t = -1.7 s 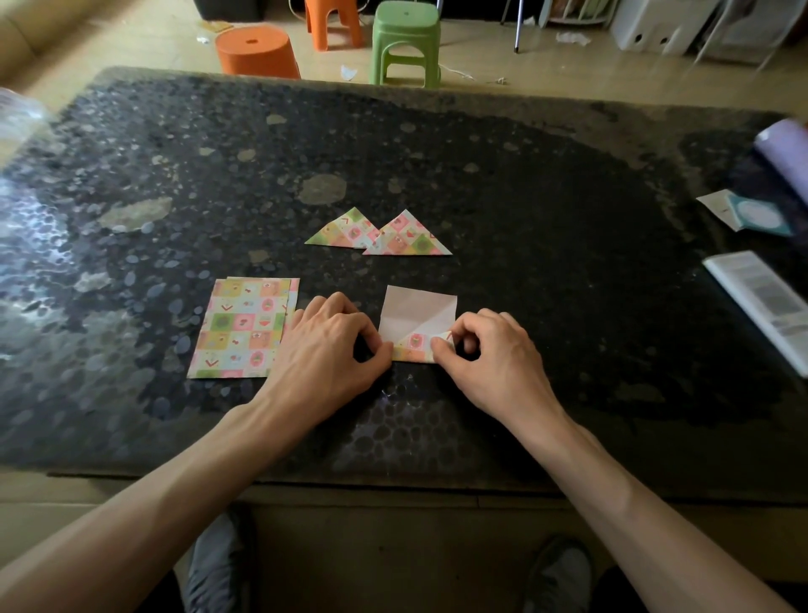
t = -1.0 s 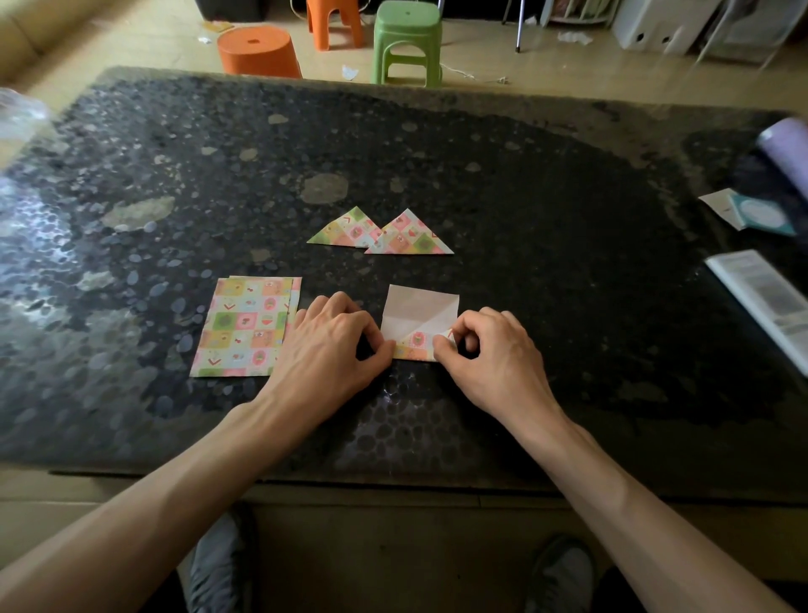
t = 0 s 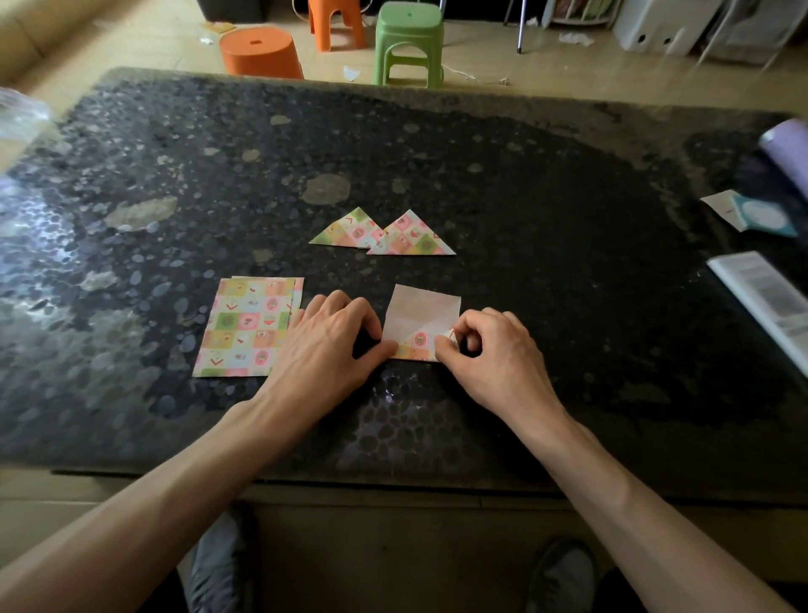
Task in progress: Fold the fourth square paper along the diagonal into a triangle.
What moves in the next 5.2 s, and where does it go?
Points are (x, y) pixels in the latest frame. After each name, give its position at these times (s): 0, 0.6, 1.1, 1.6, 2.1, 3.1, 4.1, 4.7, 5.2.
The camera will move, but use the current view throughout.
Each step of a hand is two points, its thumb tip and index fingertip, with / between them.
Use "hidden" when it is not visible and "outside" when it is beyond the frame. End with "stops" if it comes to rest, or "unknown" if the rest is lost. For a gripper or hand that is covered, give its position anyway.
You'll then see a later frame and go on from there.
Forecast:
patterned square origami paper: (422, 324) (421, 324) (418, 325) (419, 325) (419, 325) (423, 326) (423, 325) (422, 326) (437, 356)
left hand: (395, 343)/(374, 333) (397, 347)/(373, 332) (391, 349)/(378, 330) (393, 342)/(378, 325) (392, 346)/(394, 328) (407, 340)/(406, 334) (407, 343)/(407, 334) (399, 348)/(378, 312) (402, 347)/(399, 340)
right hand: (435, 336)/(454, 344) (395, 352)/(439, 329) (394, 355)/(440, 326) (389, 355)/(440, 325) (400, 344)/(437, 322) (420, 354)/(441, 318) (448, 357)/(455, 316) (447, 359)/(457, 309) (436, 335)/(440, 305)

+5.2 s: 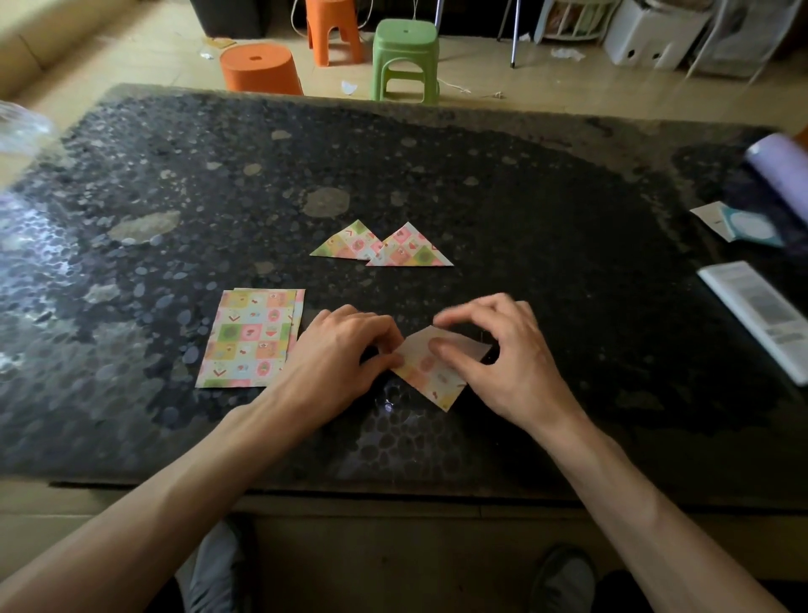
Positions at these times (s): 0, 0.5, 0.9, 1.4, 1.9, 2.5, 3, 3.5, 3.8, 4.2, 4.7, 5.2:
patterned square origami paper: (437, 365) (446, 343) (453, 331) (428, 347) (415, 361) (410, 361) (411, 361) (414, 363) (414, 365) (411, 365) stops
left hand: (402, 357)/(399, 351) (431, 390)/(424, 341) (420, 375)/(424, 350) (402, 365)/(404, 362) (424, 368)/(424, 368) (420, 362)/(389, 363) (420, 361)/(386, 355) (415, 355)/(419, 329) (411, 350)/(417, 331) (407, 340)/(408, 326) (405, 343)/(401, 335) (405, 358)/(401, 340)
right hand: (436, 345)/(439, 316) (443, 356)/(463, 301) (446, 375)/(436, 329) (460, 369)/(454, 355) (444, 383)/(442, 376) (441, 366)/(453, 373) (442, 364)/(455, 372) (439, 365)/(456, 373) (435, 360)/(455, 368) (435, 359)/(455, 367) (434, 362)/(423, 346) (428, 362)/(424, 345)

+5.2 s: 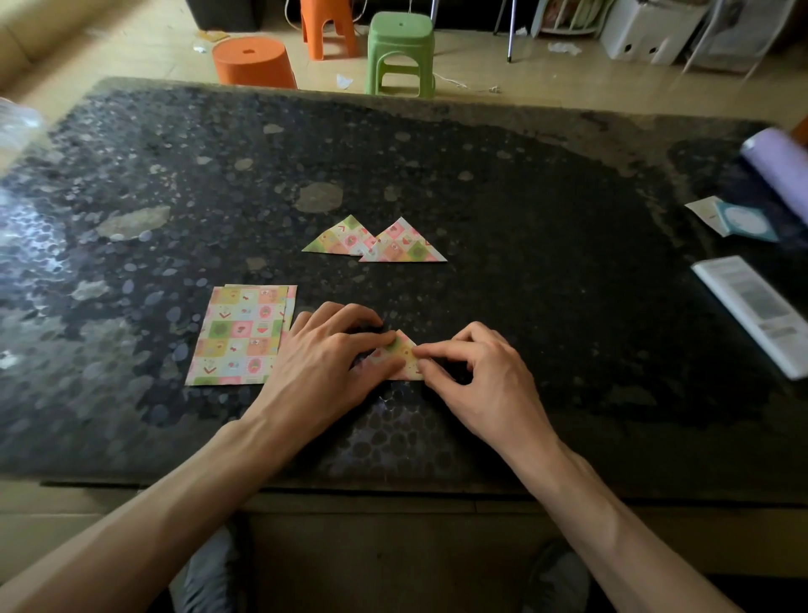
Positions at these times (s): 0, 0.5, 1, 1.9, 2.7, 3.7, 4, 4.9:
left hand: (397, 355)/(394, 336) (400, 361)/(394, 336) (399, 364)/(411, 348) (416, 362)/(407, 354) (407, 369)/(408, 345) (409, 371)/(408, 345) (408, 372)/(408, 346) (404, 364)/(409, 340)
right hand: (420, 358)/(416, 341) (413, 362)/(415, 340) (414, 362)/(412, 343) (431, 364)/(439, 357) (415, 369)/(440, 355) (439, 373)/(445, 349) (433, 367)/(444, 345) (404, 366)/(438, 347)

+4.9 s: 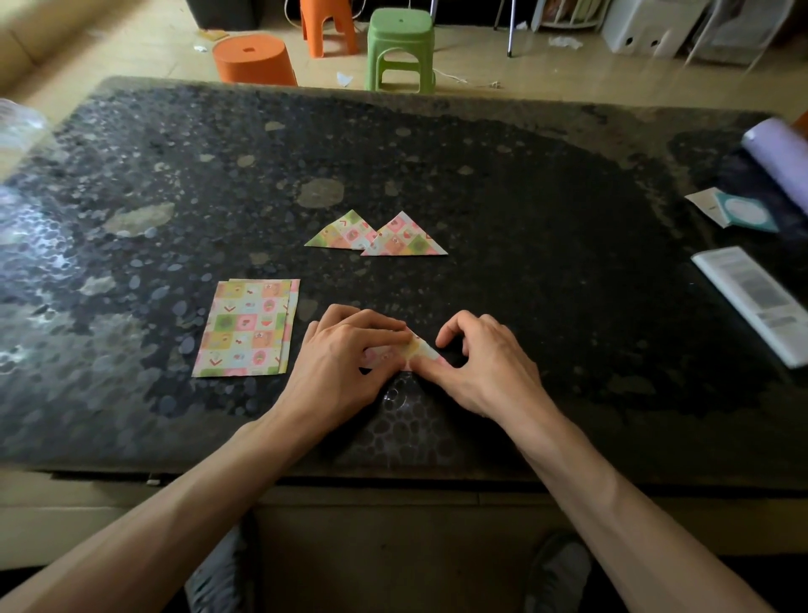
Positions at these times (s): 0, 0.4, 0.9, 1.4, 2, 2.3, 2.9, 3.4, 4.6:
patterned square origami paper: (409, 353) (406, 352) (400, 352) (402, 351) (401, 350) (401, 350) (411, 318) (409, 301) (386, 280)
left hand: (406, 355)/(411, 332) (398, 351)/(407, 325) (366, 354)/(402, 316) (358, 360)/(385, 303) (360, 361)/(371, 304) (362, 364)/(384, 310) (402, 327)/(401, 322) (391, 296)/(388, 297) (328, 279)/(338, 271)
right hand: (407, 357)/(439, 338) (402, 356)/(438, 337) (406, 356)/(439, 338) (422, 361)/(441, 342) (438, 361)/(438, 336) (420, 355)/(434, 347) (427, 323)/(420, 311) (414, 316)/(410, 313) (419, 291)/(420, 284)

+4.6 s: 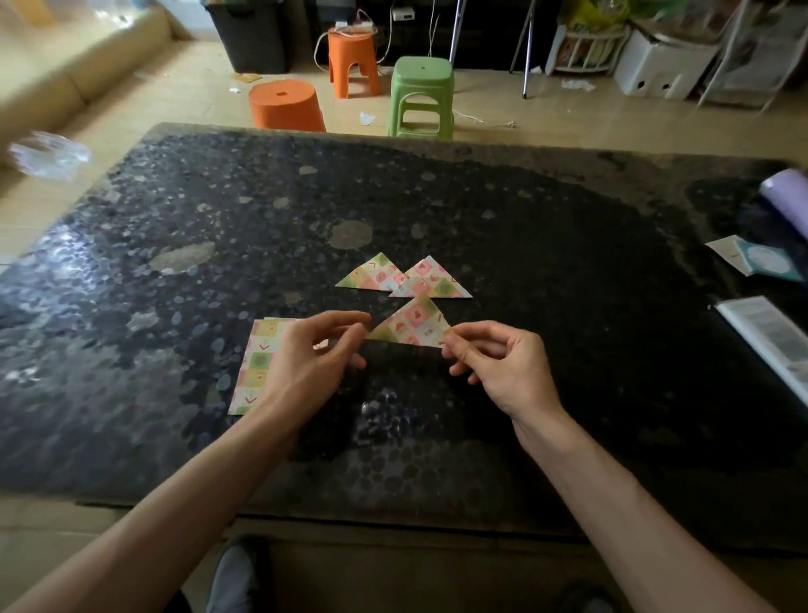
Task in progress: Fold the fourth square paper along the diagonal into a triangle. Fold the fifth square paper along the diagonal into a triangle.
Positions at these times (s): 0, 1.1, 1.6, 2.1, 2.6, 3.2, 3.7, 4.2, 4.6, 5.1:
patterned square origami paper: (415, 325) (377, 274) stops
patterned square origami paper: (266, 364) (286, 366) (287, 361) (392, 353) (467, 387) (454, 405) (452, 399) stops
left hand: (363, 325)/(372, 317) (277, 370)/(236, 329) (270, 351)/(255, 351) (341, 342)/(344, 338) (427, 423)/(438, 375) (421, 419)/(414, 418) (419, 403)/(405, 405) (416, 410)/(403, 404) (417, 410)/(405, 403) (389, 403)/(405, 399)
right hand: (449, 338)/(449, 331) (294, 353)/(331, 333) (292, 367)/(330, 328) (415, 334)/(417, 332) (483, 418)/(479, 408) (454, 402)/(459, 410) (454, 387)/(470, 396) (455, 386)/(469, 384) stops

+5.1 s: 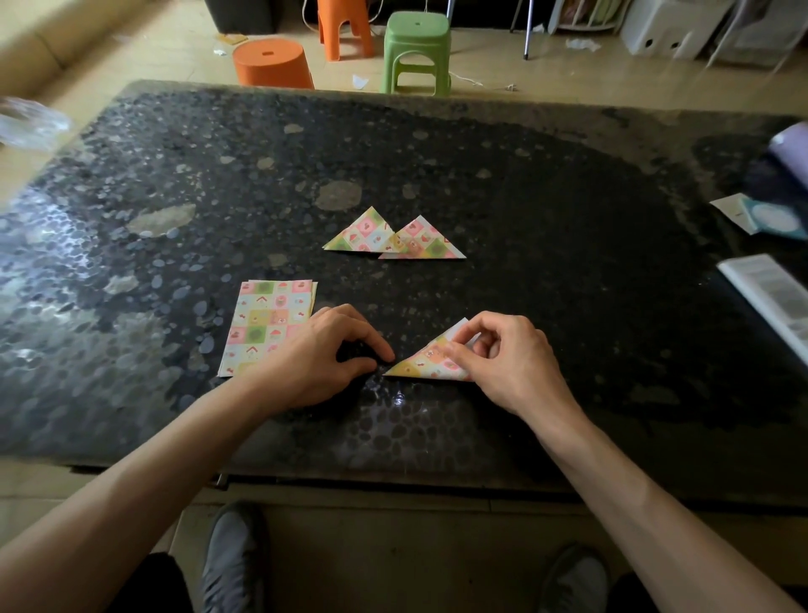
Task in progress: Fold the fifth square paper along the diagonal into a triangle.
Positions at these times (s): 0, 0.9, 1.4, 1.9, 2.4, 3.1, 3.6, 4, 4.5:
left hand: (377, 364)/(394, 359) (397, 370)/(401, 360) (382, 368)/(405, 362) (400, 372)/(401, 355) (400, 372)/(411, 350) (414, 367)/(416, 353) stops
right hand: (445, 345)/(458, 344) (447, 344)/(451, 334) (418, 353)/(435, 341) (419, 350)/(436, 340) (437, 342)/(447, 332) (441, 342)/(458, 322) (412, 367)/(447, 332) (410, 374)/(451, 330) (411, 377)/(451, 331)

